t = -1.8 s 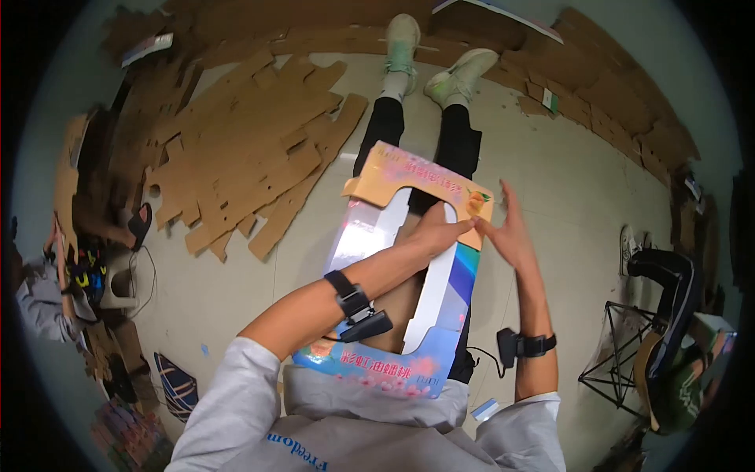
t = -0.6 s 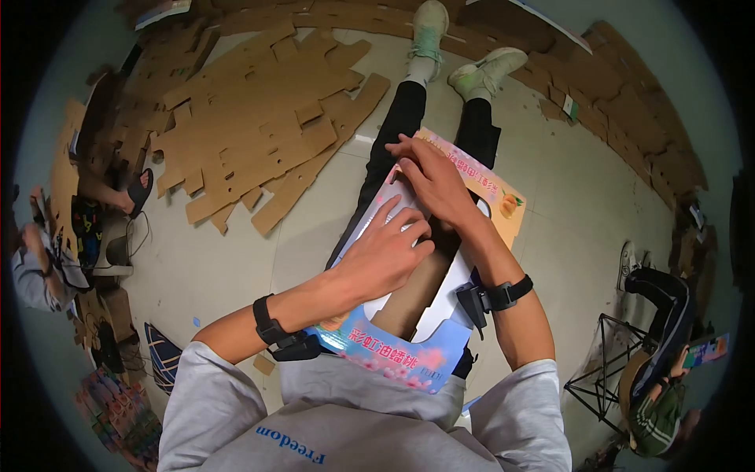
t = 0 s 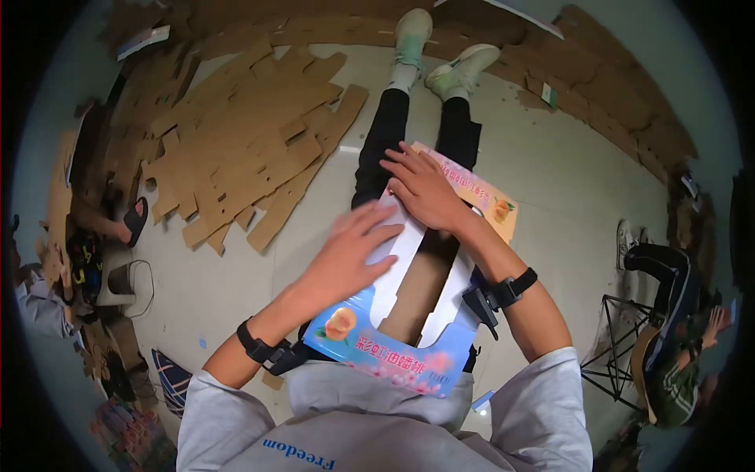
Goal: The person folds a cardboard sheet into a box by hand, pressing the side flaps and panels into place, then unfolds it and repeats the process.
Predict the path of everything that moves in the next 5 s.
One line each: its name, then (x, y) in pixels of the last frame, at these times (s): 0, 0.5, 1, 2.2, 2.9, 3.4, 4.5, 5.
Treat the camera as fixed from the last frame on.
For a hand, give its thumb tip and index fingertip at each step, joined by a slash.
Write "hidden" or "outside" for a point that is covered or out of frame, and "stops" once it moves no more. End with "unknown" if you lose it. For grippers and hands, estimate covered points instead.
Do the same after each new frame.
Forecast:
colorful folded peach box: (415, 269) (433, 267) (483, 272) (594, 202) stops
die-cut cardboard sheet with printed side: (242, 142) (242, 142) (242, 142) (242, 142) (274, 177) (268, 152) (291, 287) (426, 374)
left hand: (384, 260)/(393, 231) (389, 269)/(387, 233) (442, 275)/(437, 241) (299, 233)/(306, 236) (257, 263)/(258, 273) (231, 234)/(239, 237) (332, 407)/(353, 402) (336, 347)/(339, 333)
right hand: (393, 183)/(386, 164) (490, 252)/(507, 226) (534, 316)/(520, 310) (521, 261)/(518, 254) (470, 270)/(458, 266) (468, 266)/(467, 255) (431, 334)/(442, 322) (469, 354)/(475, 324)

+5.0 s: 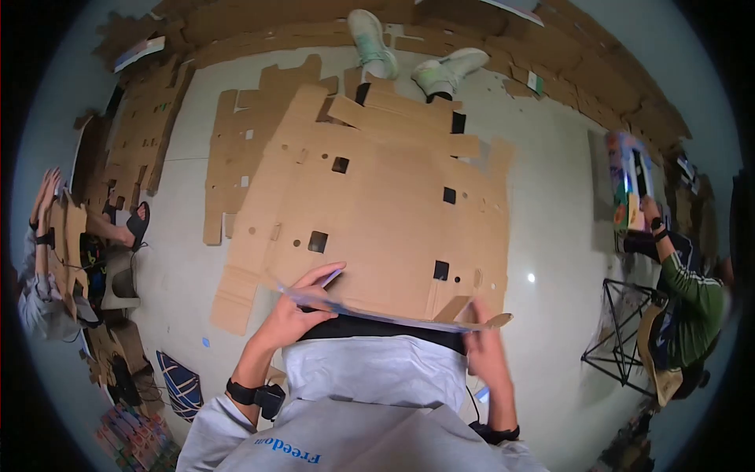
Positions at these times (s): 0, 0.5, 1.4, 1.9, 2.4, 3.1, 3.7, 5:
die-cut cardboard sheet with printed side: (377, 224) (523, 171) (364, 193) (398, 215) (397, 219) (454, 189) (419, 191) (422, 182)
left hand: (334, 321)/(337, 306) (331, 335)/(326, 330) (233, 275)/(234, 254) (274, 292)/(258, 251) (270, 271)/(260, 233) (378, 324)/(388, 306) (345, 298)/(302, 241) (346, 231)/(347, 225)
right hand: (470, 331)/(473, 300) (507, 312)/(524, 274) (422, 280)/(455, 233) (436, 290)/(446, 249) (438, 290)/(441, 253) (456, 288)/(460, 263) (502, 266)/(495, 253) (477, 243)/(479, 272)

